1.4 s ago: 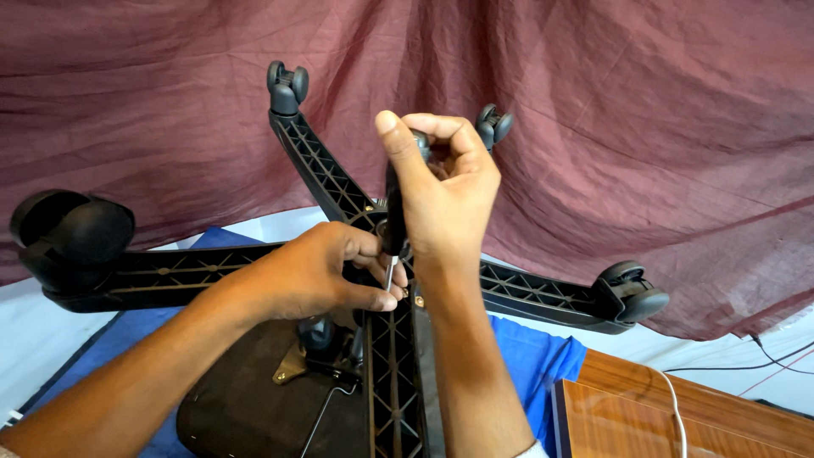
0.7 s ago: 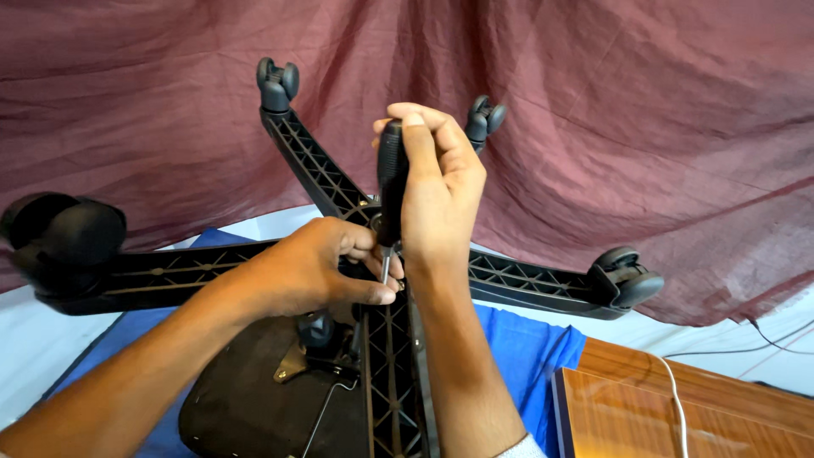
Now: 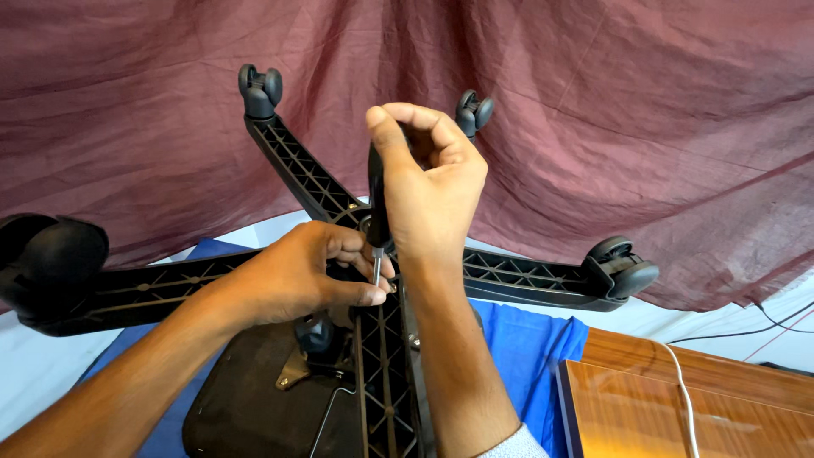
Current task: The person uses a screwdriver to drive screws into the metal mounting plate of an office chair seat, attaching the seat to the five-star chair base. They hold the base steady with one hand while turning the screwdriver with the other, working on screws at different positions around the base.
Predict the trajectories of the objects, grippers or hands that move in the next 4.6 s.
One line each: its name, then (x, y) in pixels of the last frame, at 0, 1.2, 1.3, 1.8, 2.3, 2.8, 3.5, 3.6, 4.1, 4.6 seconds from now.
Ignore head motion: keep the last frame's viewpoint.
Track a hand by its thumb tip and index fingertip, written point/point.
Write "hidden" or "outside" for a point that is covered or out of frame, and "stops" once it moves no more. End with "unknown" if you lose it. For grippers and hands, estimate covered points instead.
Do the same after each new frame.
black-handled screwdriver: (379, 210) (367, 205) (368, 206) (374, 207) (365, 206) (362, 210) (364, 209) (369, 206) (359, 204) (368, 204)
left hand: (381, 301)/(388, 282) (372, 302)/(380, 279) (371, 304)/(377, 282) (371, 307)/(377, 283) (369, 304)/(384, 278) (373, 309)/(379, 295) (374, 305)/(376, 290) (371, 306)/(372, 292) stops
right hand: (380, 118)/(384, 118) (379, 116)/(368, 105) (377, 117)/(366, 112) (381, 114)/(378, 120) (361, 116)/(363, 120) (342, 122)/(350, 124) (364, 117)/(361, 114) (369, 119)/(363, 119) (362, 131)/(354, 115) (380, 125)/(374, 113)

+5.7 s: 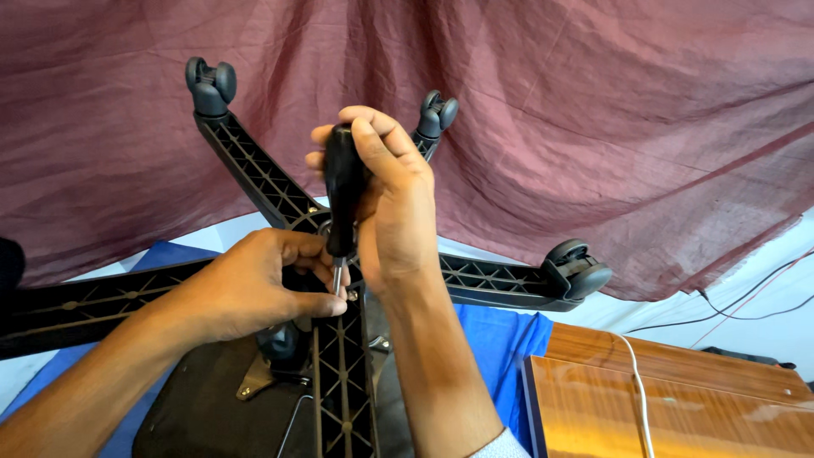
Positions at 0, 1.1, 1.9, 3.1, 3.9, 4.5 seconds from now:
black-handled screwdriver: (343, 206) (330, 205) (329, 239) (325, 212) stops
black five-star chair base with casters: (331, 244) (318, 244) (313, 249) (308, 246) stops
left hand: (345, 313)/(344, 294) (336, 307)/(334, 289) (341, 310)/(335, 292) (339, 309)/(328, 294) (333, 312)/(322, 297) (337, 307)/(330, 293)
right hand: (365, 126)/(347, 119) (335, 117)/(317, 108) (321, 114)/(336, 119) (329, 107)/(329, 105) (312, 127)/(324, 124) (321, 116)/(330, 109)

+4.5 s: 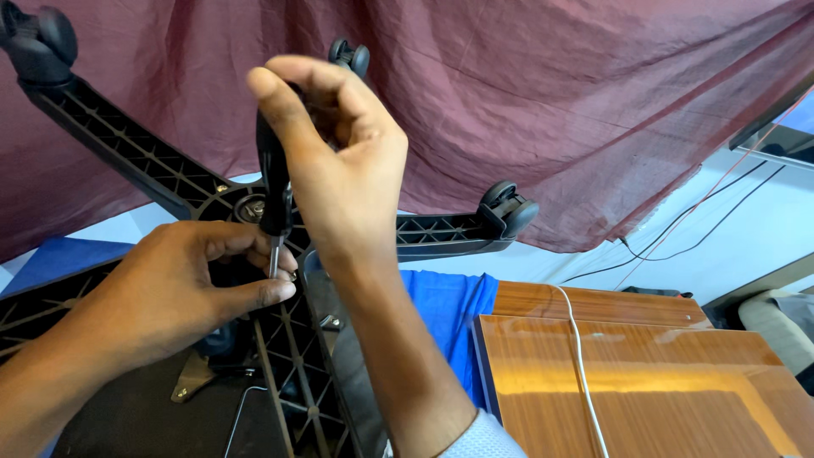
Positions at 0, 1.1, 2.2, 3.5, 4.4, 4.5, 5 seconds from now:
black-handled screwdriver: (276, 188) (279, 183) (282, 192) (279, 202) (304, 232) (293, 223) (288, 227)
black five-star chair base with casters: (256, 225) (264, 227) (266, 227) (267, 229) (287, 232) (289, 229) (281, 233)
left hand: (295, 291)/(286, 277) (307, 298)/(292, 283) (304, 296)/(296, 282) (288, 296)/(300, 279) (99, 308)/(128, 277) (38, 293)/(88, 257) (187, 313)/(209, 271)
right hand: (259, 72)/(269, 65) (295, 103)/(275, 87) (266, 80)/(275, 73) (248, 110)/(270, 75) (329, 140)/(384, 94) (314, 138)/(373, 92) (298, 145)/(345, 99)

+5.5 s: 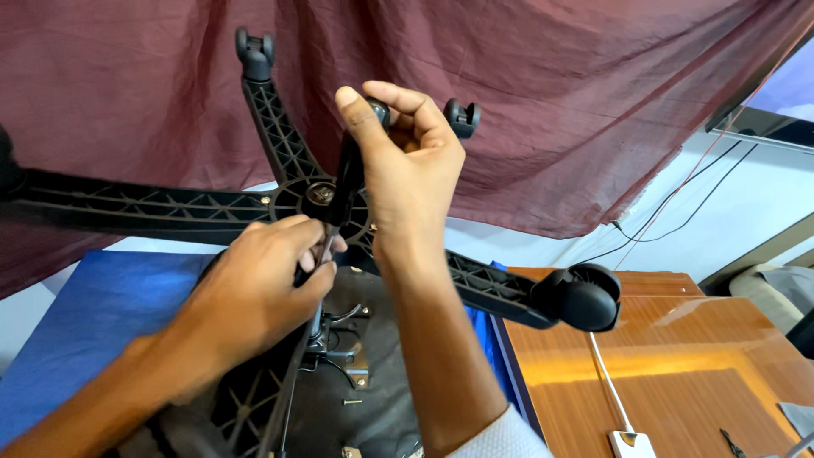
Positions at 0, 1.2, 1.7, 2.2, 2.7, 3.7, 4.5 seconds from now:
black-handled screwdriver: (347, 176) (340, 168) (349, 171) (352, 175) (353, 178) (344, 163) (352, 155)
black five-star chair base with casters: (320, 210) (313, 205) (323, 204) (320, 206) (324, 206) (289, 185) (318, 192)
left hand: (332, 270)/(337, 247) (329, 262)/(316, 254) (332, 265)/(324, 257) (339, 256)/(329, 258) (340, 260)/(332, 256) (328, 236)/(320, 237) (346, 247)/(342, 240)
right hand: (349, 96)/(365, 87) (366, 95)/(355, 90) (386, 87)/(372, 83) (376, 90)/(372, 87) (371, 84)/(364, 79) (354, 73)/(363, 77) (359, 72)/(355, 68)

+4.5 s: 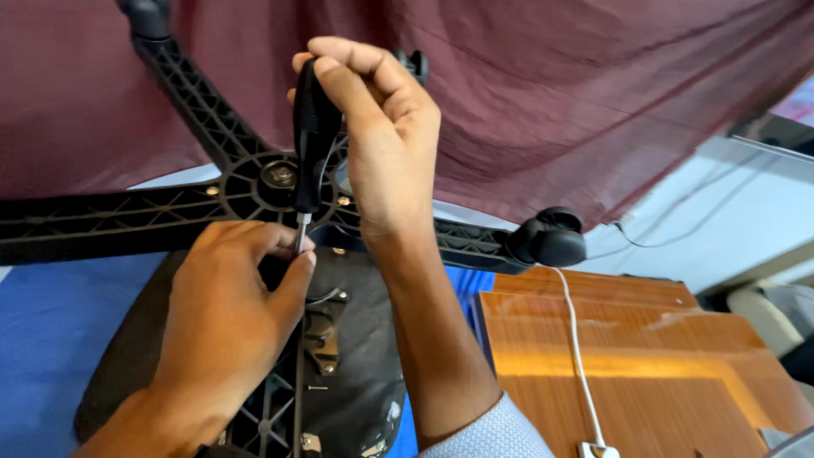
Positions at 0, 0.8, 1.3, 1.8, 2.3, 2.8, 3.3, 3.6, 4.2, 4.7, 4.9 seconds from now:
black-handled screwdriver: (312, 153) (327, 151) (333, 152) (331, 155) (335, 155) (333, 152) (330, 154) (331, 159) (344, 170) (332, 173) (337, 170)
black five-star chair base with casters: (277, 190) (298, 195) (300, 191) (297, 195) (298, 192) (299, 189) (300, 191) (299, 194) (304, 199) stops
left hand: (307, 253)/(304, 244) (331, 256)/(315, 246) (326, 258)/(308, 241) (331, 255)/(314, 250) (327, 256)/(314, 241) (330, 253)/(318, 240) (335, 257)/(324, 246) (336, 256)/(322, 247) (336, 262)/(320, 256) (337, 261)/(313, 257) (336, 260)/(312, 254)
right hand: (320, 53)/(316, 48) (329, 39)/(328, 21) (344, 53)/(335, 33) (350, 53)/(342, 39) (361, 55)/(338, 44) (355, 71)/(346, 51) (344, 50)/(331, 43) (340, 65)/(338, 36) (367, 68)/(356, 68) (352, 69)/(341, 72) (351, 76)/(342, 69)

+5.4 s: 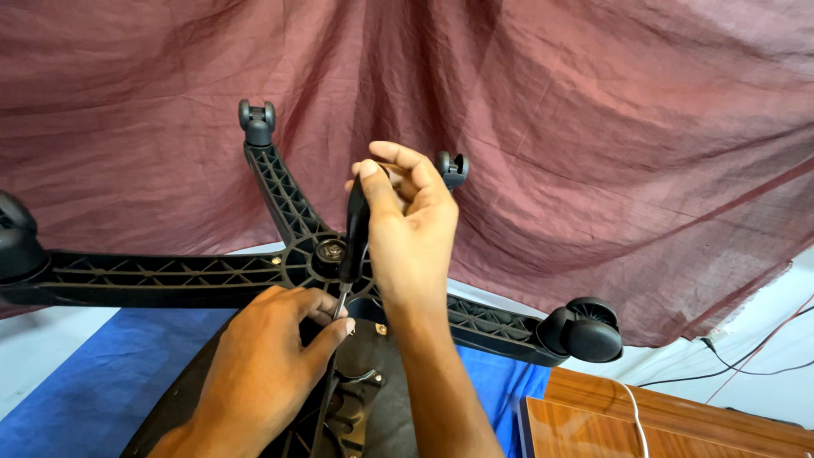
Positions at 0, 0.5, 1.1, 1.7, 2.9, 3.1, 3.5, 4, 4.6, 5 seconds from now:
black-handled screwdriver: (355, 239) (362, 235) (361, 239) (367, 237) (351, 229) (349, 231) (341, 237) (346, 203) (361, 219) (344, 224)
left hand: (352, 323)/(340, 309) (352, 320)/(342, 306) (357, 321)/(345, 310) (355, 317)/(347, 301) (351, 314)/(342, 299) (353, 318)/(341, 295) (355, 322)/(338, 292) (345, 295)/(336, 278) (348, 304)/(334, 282) (353, 290)/(345, 282)
right hand: (366, 164)/(371, 148) (384, 157)/(375, 152) (368, 156)/(371, 155) (373, 158)/(377, 155) (374, 160)/(365, 147) (350, 150)/(355, 149) (325, 159)/(341, 145) (348, 120)/(354, 90) (384, 148)/(377, 131) (346, 155)/(348, 141)

